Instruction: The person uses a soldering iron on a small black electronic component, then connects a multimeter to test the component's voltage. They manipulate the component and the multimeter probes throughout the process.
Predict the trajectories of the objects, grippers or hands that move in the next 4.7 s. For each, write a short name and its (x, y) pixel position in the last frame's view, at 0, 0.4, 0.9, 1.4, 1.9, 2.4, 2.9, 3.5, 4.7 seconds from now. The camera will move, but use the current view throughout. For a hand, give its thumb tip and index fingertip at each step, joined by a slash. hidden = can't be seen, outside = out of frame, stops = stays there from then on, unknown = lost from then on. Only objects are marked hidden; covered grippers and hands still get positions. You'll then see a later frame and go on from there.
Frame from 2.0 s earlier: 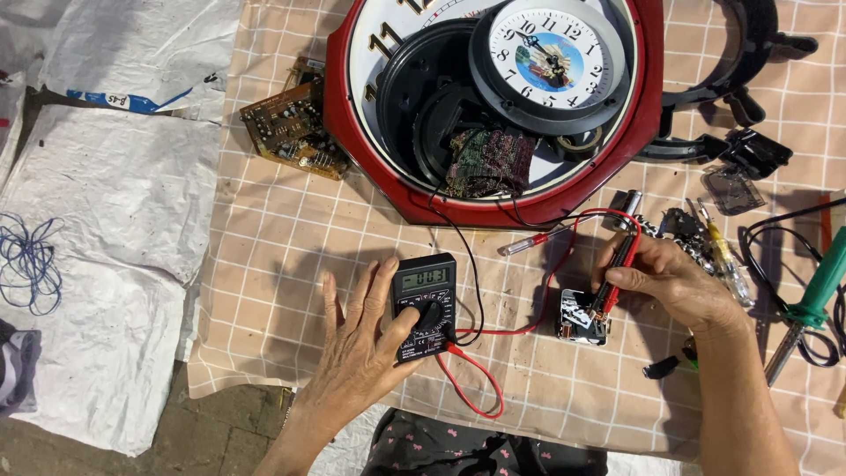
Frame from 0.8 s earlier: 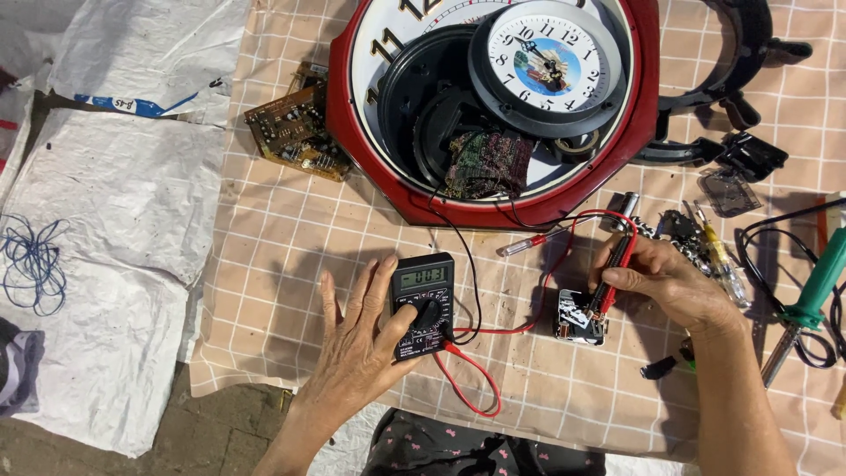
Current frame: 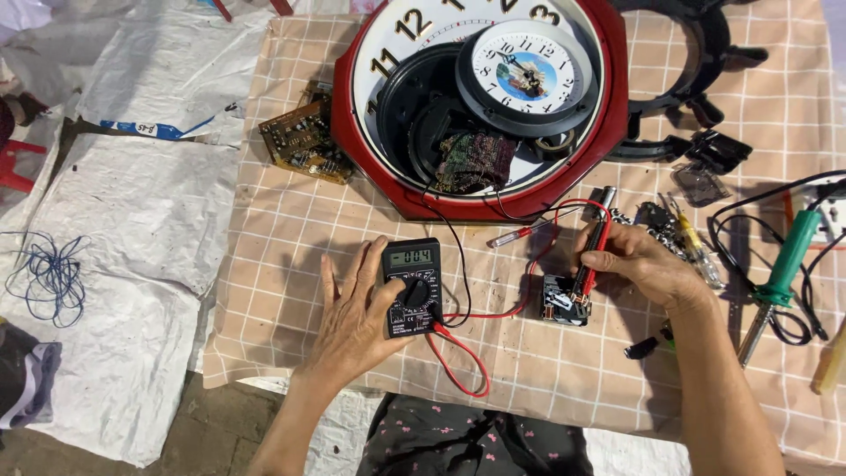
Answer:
left hand: (423, 333)/(402, 287) (415, 338)/(418, 289) (416, 338)/(417, 291) (414, 339)/(415, 293) (414, 339)/(413, 294) (414, 339)/(411, 294) (414, 339)/(409, 294) (413, 339)/(411, 293) (409, 337)/(398, 266)

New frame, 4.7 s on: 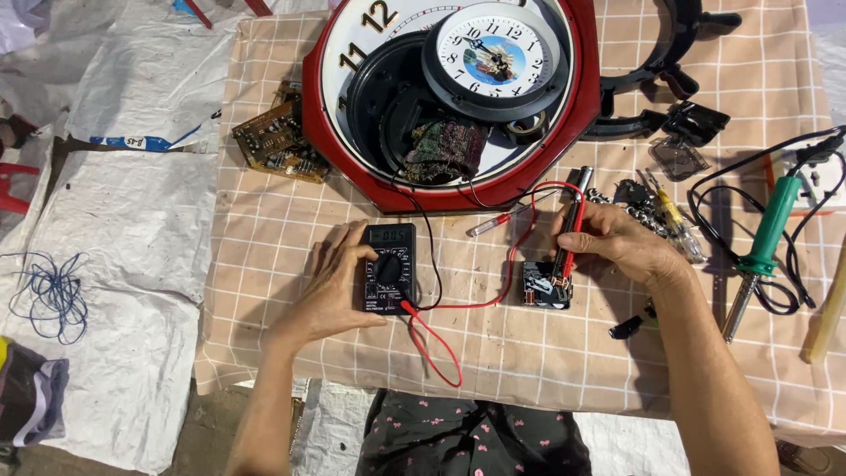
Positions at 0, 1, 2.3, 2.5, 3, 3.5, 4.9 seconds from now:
black digital multimeter: (389, 268) (386, 266) (341, 256) (336, 256) stops
red and black test probes: (568, 241) (564, 240) (579, 228) (542, 248) (297, 230) (276, 201) (267, 253)
left hand: (389, 331)/(373, 260) (381, 260)/(376, 279) (334, 251)/(324, 265) (327, 250)/(314, 257) (276, 256)/(289, 256) (234, 264)/(260, 251) (263, 260)/(238, 237)
right hand: (550, 243)/(550, 238) (549, 245)/(546, 237) (557, 237)/(554, 229) (514, 271)/(504, 255) (234, 276)/(234, 258) (253, 223)/(256, 213) (627, 415)/(627, 405)

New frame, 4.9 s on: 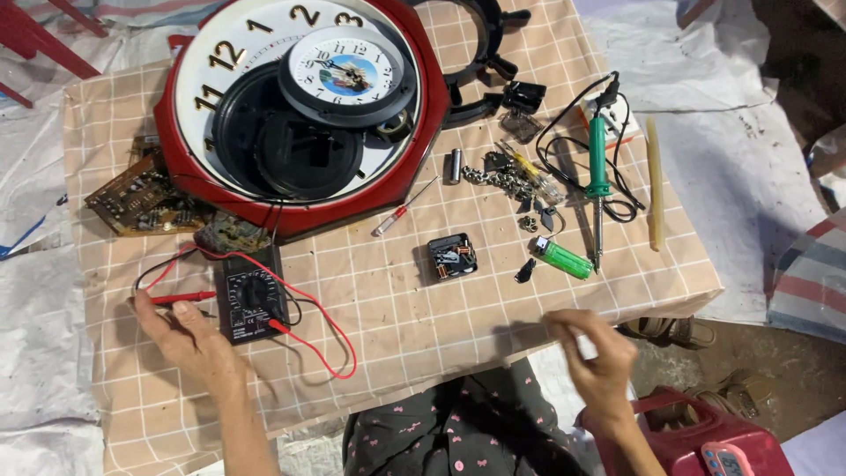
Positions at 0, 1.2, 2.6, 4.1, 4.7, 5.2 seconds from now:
left hand: (175, 305)/(139, 292) (447, 272)/(447, 255) (446, 289)/(438, 226) stops
right hand: (555, 327)/(552, 318) (538, 298)/(533, 293) (459, 274)/(456, 261) (449, 269)/(444, 261) (446, 266)/(443, 257) (469, 265)/(467, 249)

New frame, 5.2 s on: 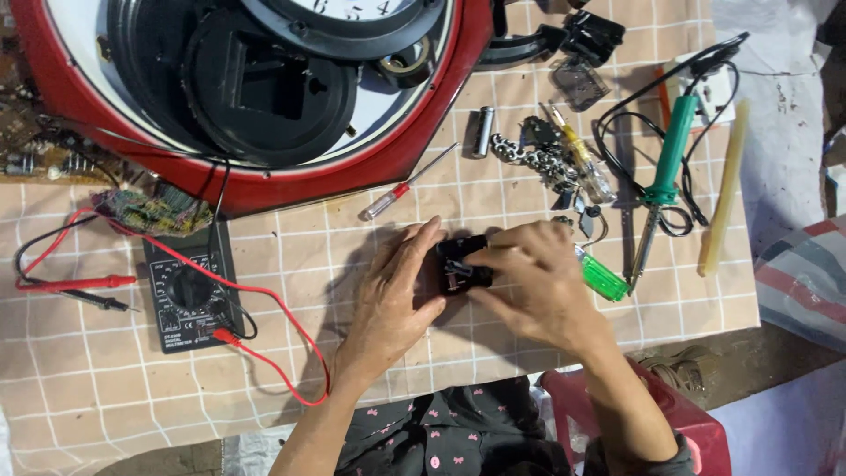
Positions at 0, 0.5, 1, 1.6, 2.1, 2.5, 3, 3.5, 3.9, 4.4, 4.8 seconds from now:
small black clock movement: (464, 264) (463, 265) (484, 330) (505, 387) (500, 380) (493, 379) (490, 385) (491, 391) (497, 401) (492, 402) (490, 400)
left hand: (445, 300)/(439, 219) (449, 299)/(439, 225) (477, 368)/(454, 284) (498, 419)/(484, 358) (496, 432)/(475, 351) (486, 416)/(468, 337) (482, 417)/(476, 353) (481, 417)/(477, 358) (487, 427)/(482, 364) (483, 432)/(473, 364) (475, 416)/(469, 360)
right hand: (476, 284)/(478, 263) (688, 322)/(696, 313) (586, 361)/(577, 326) (532, 401)/(512, 366) (524, 390)/(512, 360) (515, 390)/(508, 361) (513, 399)/(504, 368) (548, 399)/(550, 391) (544, 399)/(526, 382) (536, 408)/(521, 384) (532, 407)/(522, 383)

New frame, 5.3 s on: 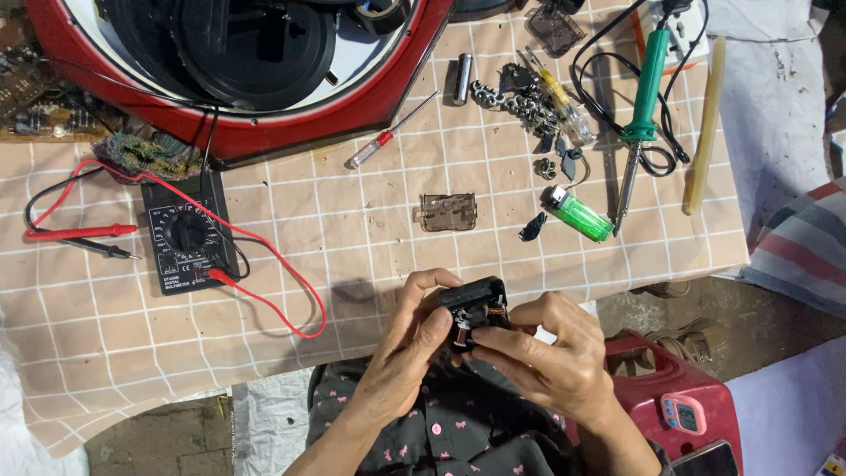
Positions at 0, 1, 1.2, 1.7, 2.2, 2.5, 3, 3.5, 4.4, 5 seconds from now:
small black clock movement: (475, 313) (476, 316) (474, 316) (476, 317) (393, 303) (393, 301) (394, 302) (421, 301) (447, 290) (457, 295)
clear plastic cover: (448, 212) (448, 212) (448, 212) (448, 212) (448, 212) (448, 212) (487, 229) (546, 253) (563, 262) (565, 273)
left hand: (445, 312)/(458, 287) (447, 315)/(460, 290) (448, 316)/(458, 290) (446, 316)/(459, 290) (363, 308)/(371, 282) (360, 311)/(368, 284) (363, 313)/(369, 289) (391, 321)/(402, 259) (416, 318)/(439, 229) (439, 333)/(448, 246)
right hand: (474, 352)/(477, 331) (488, 342)/(487, 325) (509, 326)/(517, 314) (517, 312)/(521, 301) (645, 268)/(651, 264) (495, 255)/(509, 214) (486, 253)/(511, 213) (550, 280)/(561, 220) (557, 263)/(561, 235) (581, 303)/(575, 245)

